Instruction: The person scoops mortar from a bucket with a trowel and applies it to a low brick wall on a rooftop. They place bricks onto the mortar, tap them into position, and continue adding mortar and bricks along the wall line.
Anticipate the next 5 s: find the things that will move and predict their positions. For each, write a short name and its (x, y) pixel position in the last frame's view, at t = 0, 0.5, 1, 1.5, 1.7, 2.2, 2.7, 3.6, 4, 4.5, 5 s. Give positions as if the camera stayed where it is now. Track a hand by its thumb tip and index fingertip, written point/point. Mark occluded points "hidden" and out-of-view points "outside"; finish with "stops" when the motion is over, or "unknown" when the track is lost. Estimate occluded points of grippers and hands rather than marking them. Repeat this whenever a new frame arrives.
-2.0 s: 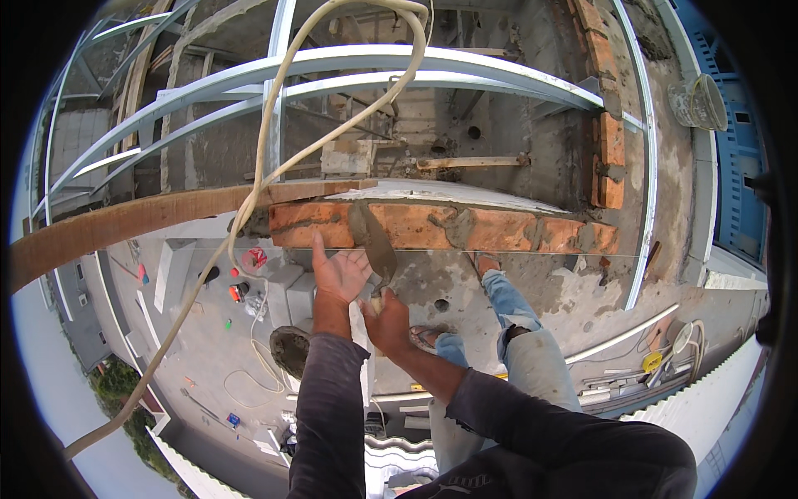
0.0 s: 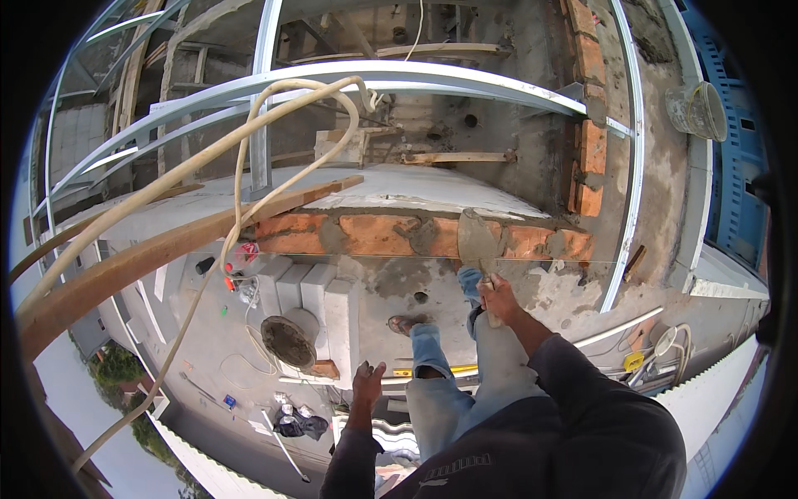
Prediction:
mortar trowel with wooden handle: (480, 252) (322, 252) (376, 334) (384, 402) (351, 434) (184, 291) (269, 328) (301, 351) (294, 360) (294, 360) hidden
left hand: (384, 365)/(364, 363) (408, 432)/(409, 431) (394, 473)/(393, 468) (409, 448)/(409, 439) (417, 447)/(419, 438) (433, 438)/(434, 428) (391, 445)/(406, 434) (380, 452)/(391, 440) (372, 447)/(378, 433) (413, 443)/(410, 423) (504, 448)/(496, 424)
right hand: (481, 286)/(484, 285) (330, 286)/(338, 268) (398, 359)/(401, 356) (402, 418)/(406, 416) (367, 448)/(371, 443) (217, 327)/(207, 307) (291, 348)/(293, 342) (315, 373)/(324, 363) (319, 401)/(320, 387) (489, 410)/(492, 395) (506, 425)/(508, 417)

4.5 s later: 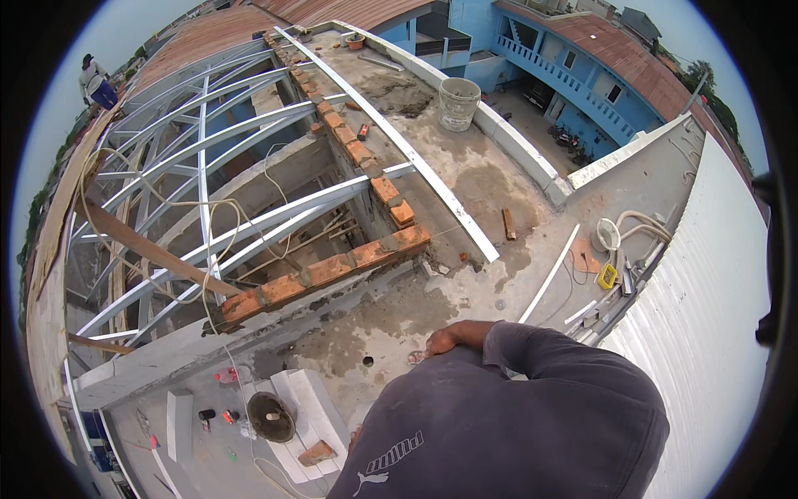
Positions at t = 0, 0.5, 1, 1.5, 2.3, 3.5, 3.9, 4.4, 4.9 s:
lime green plastic cup: hidden hidden hidden hidden (461, 84) (457, 115) (449, 87) (455, 58) (466, 94)
left hand: (373, 418)/(372, 415) (410, 336)/(410, 342) (410, 331)/(411, 340) (415, 258)/(407, 268) (481, 124)/(475, 136) (475, 112)/(458, 121) (488, 112)/(472, 125) (515, 117)/(515, 137) (569, 175)/(574, 184)
right hand: (425, 361)/(429, 357) (493, 389)/(493, 386) (531, 285)/(532, 290) (552, 293)/(553, 296) (512, 127)/(514, 130) (454, 136)/(450, 137) (456, 105)/(450, 104) (461, 72)/(448, 64) (471, 102)/(453, 91)

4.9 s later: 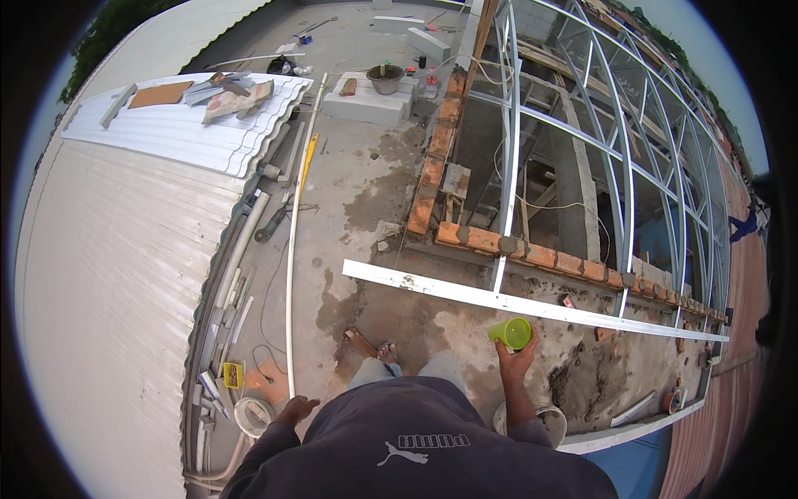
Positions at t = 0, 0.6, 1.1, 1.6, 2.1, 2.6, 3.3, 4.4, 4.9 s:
lime green plastic cup: (512, 333) (375, 223) (357, 169) (380, 118) (416, 65) (456, 63) (488, 47) (498, 25) (437, 55)
left hand: (321, 404)/(311, 405) (262, 287)/(264, 291) (230, 236)/(232, 242) (254, 181)/(255, 188) (273, 131)/(273, 136) (294, 144)/(295, 150) (338, 123)/(339, 131) (339, 113)/(340, 126) (338, 100)/(335, 120)
right hand: (499, 342)/(529, 326) (372, 242)/(396, 217) (351, 186)/(378, 169) (374, 128)/(400, 119) (408, 68)/(430, 63) (449, 60)/(468, 58) (477, 38)/(490, 36) (479, 16)/(491, 18) (432, 48)/(444, 52)

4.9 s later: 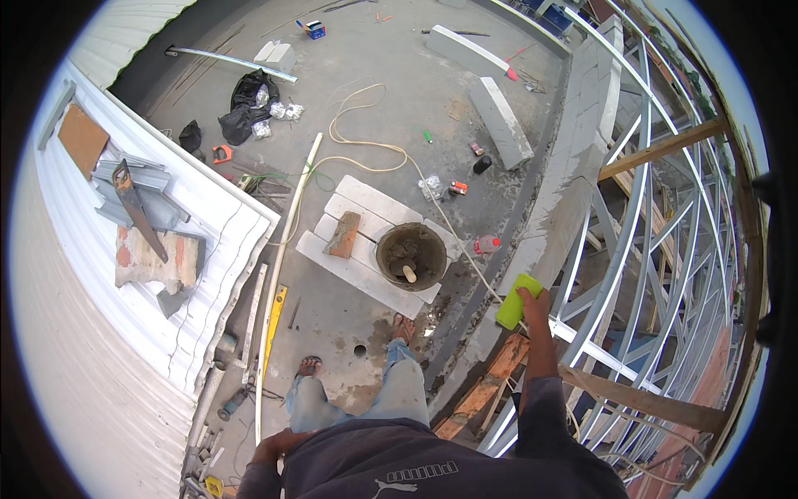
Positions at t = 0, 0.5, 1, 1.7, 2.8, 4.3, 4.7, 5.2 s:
lime green plastic cup: (517, 302) (370, 476) outside outside outside outside outside outside
left hand: (314, 431)/(309, 437) (245, 416)/(252, 413) (261, 435)/(262, 425) outside/(296, 487) outside outside outside outside
right hand: (517, 291)/(532, 287) (364, 471)/(392, 474) outside outside outside outside outside outside

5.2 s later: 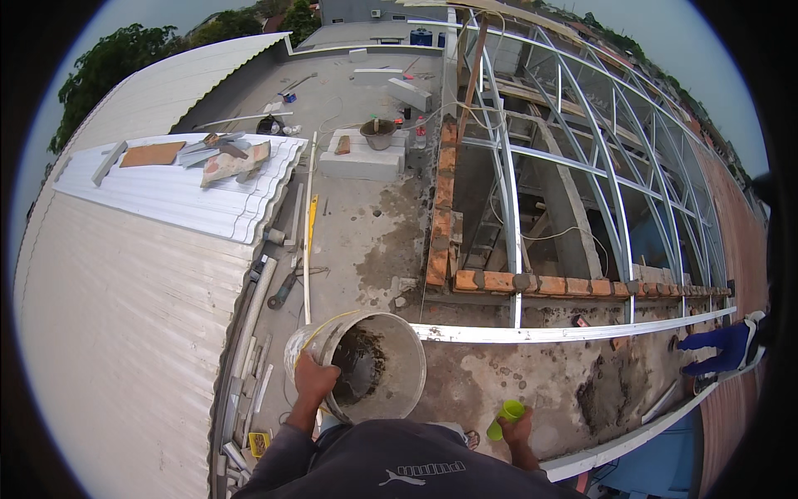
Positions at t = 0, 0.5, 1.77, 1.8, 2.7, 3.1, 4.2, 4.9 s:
lime green plastic cup: (507, 418) (371, 274) (297, 74) (295, 72) (319, 74) (349, 71) hidden hidden
white bucket with yellow handle: (360, 367) (273, 282) (303, 80) (303, 79) (321, 82) (346, 76) (356, 90) (356, 90)
small cup topped with orange and black pack: (398, 122) (398, 122) (398, 122) (398, 122) (398, 122) (398, 122) (401, 129) (352, 126)
left hand: (334, 371)/(315, 359) (237, 272)/(226, 280) (282, 75)/(277, 80) (282, 74)/(277, 79) (305, 70)/(303, 73) (335, 64)/(331, 68) (333, 80)/(332, 88) (365, 112)/(366, 111)
right hand: (499, 419)/(519, 405) (363, 286)/(382, 257) (322, 87)/(325, 81) (331, 83)/(336, 79) (378, 106)/(381, 112) (385, 106)/(392, 111) (396, 130)/(406, 134) (353, 125)/(355, 129)

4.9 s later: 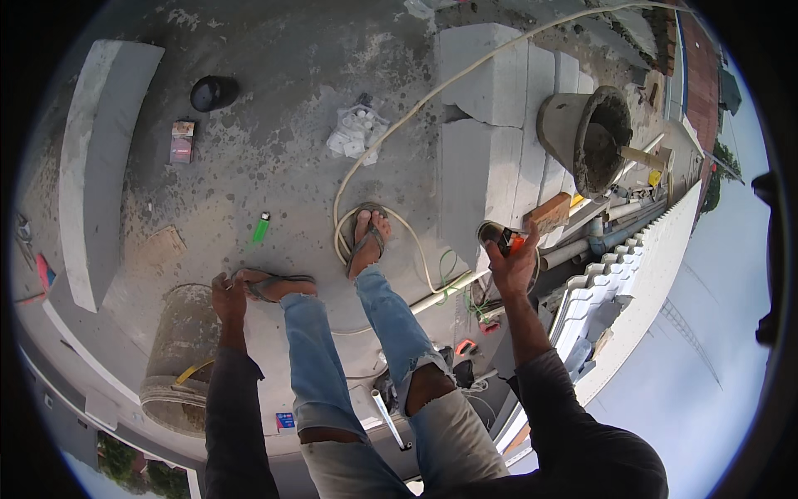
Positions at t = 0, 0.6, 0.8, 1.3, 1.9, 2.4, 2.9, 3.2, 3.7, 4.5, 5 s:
lime green plastic cup: hidden hidden hidden hidden hidden hidden hidden hidden hidden (192, 365) (251, 392)
white bucket with yellow handle: (183, 362) (183, 362) (183, 362) (183, 362) (183, 362) (183, 362) (183, 362) (183, 362) (183, 362) (193, 412) (248, 453)
small cup topped with orange and black pack: (503, 240) (523, 234) stops
dark red cigarette pack: (182, 141) (182, 141) (181, 139) (188, 102) (364, 97) (542, 175) (507, 139) (517, 127) stops
black cup: (213, 94) (213, 94) (213, 94) (213, 94) (374, 98) (470, 137) (533, 172) stops
green lighter: (261, 228) (261, 228) (261, 228) (268, 229) (479, 207) (502, 190) stops
left hand: (238, 276)/(223, 276) (201, 191)/(165, 185) (202, 155)/(166, 145) (201, 120)/(170, 107) (353, 126)/(355, 66) (527, 188)/(548, 152) (530, 173)/(509, 123) (499, 167)/(457, 128) (248, 400)/(266, 384) (235, 465)/(221, 456) outside/(244, 475)
right hand: (491, 243)/(532, 222) (522, 227)/(563, 218) (448, 229)/(458, 208) (286, 237)/(280, 229) (459, 214)/(470, 214) (459, 203)/(480, 201) (435, 252)/(451, 235) (412, 369)/(417, 344) (414, 389)/(417, 367) (228, 400)/(216, 387) (255, 408)/(240, 379)

